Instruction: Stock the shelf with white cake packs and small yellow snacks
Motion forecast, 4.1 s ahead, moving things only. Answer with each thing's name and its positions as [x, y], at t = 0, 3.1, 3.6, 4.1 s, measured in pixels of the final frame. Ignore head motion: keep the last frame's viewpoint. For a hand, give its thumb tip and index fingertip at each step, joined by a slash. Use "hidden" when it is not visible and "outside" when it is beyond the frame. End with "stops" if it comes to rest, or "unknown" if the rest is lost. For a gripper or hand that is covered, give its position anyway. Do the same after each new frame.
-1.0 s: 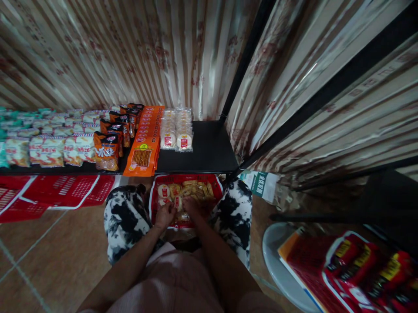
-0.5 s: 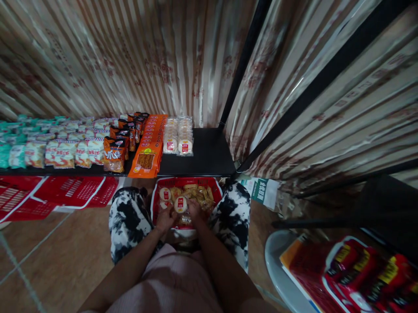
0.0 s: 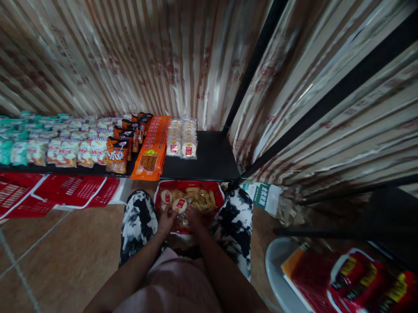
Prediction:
round white cake pack with red label: [180, 206] [186, 206] [184, 202] [182, 195]
left hand: [176, 210]/[173, 206] [177, 203]/[179, 198] [177, 203]/[182, 200] [175, 194]/[177, 191]

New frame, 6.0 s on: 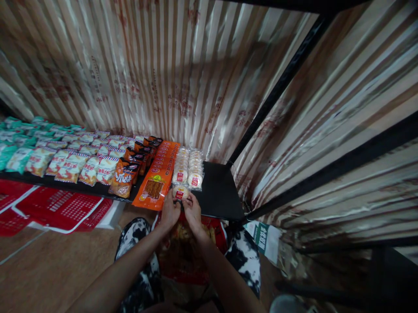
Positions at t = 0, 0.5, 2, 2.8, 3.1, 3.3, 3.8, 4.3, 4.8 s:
round white cake pack with red label: [180, 193] [179, 186] [179, 181] stops
left hand: [177, 203]/[173, 189] [178, 197]/[177, 187] [180, 195]/[185, 188] [176, 195]/[179, 187] [178, 196]/[180, 187] [179, 196]/[181, 187] stops
right hand: [184, 200]/[187, 192] [183, 194]/[184, 187] [183, 191]/[184, 181] [195, 195]/[194, 183] stops

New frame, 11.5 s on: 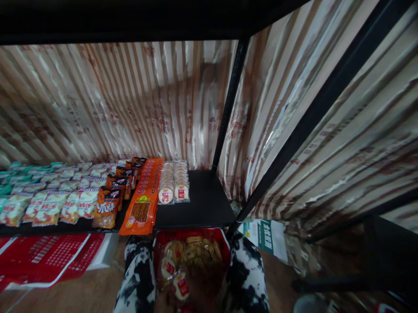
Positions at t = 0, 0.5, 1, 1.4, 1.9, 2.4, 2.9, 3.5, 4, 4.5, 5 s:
round white cake pack with red label: hidden hidden [182, 273] [181, 261] [181, 253] [179, 244] [180, 231] [182, 214] [182, 208] [182, 201] [181, 199]

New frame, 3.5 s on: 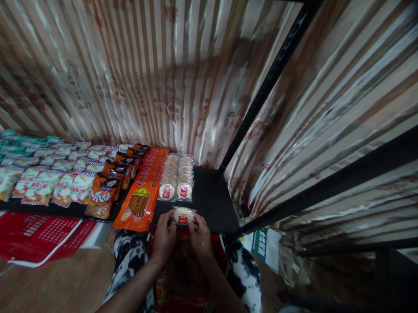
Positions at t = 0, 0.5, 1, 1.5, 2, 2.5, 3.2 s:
round white cake pack with red label: [184, 217] [184, 208] [184, 201] [184, 198] stops
left hand: [171, 223]/[175, 212] [173, 214]/[175, 204] [176, 211]/[177, 200] [176, 209]/[177, 198] [176, 213]/[181, 202] [176, 215]/[182, 204] [177, 215]/[182, 206]
right hand: [191, 219]/[189, 214] [189, 210]/[188, 204] [190, 204]/[190, 198] [190, 200]/[191, 194] [189, 199]/[191, 193] [189, 201]/[193, 193] [189, 208]/[188, 198]

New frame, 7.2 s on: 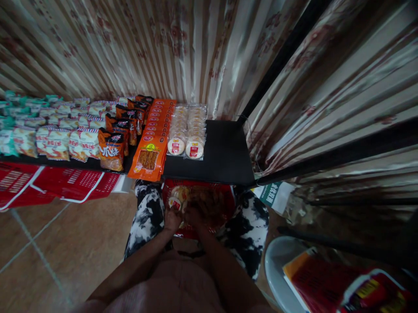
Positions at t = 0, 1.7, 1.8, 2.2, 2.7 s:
round white cake pack with red label: [176, 203] [181, 205] [182, 205] [182, 211] [180, 219]
left hand: [177, 214]/[177, 210] [177, 210]/[180, 209] [177, 209]/[180, 209] [180, 209]/[179, 214] [184, 211]/[182, 218]
right hand: [186, 216]/[182, 217] [188, 207]/[184, 199] [188, 208]/[185, 198] [187, 214]/[178, 199] [186, 218]/[182, 208]

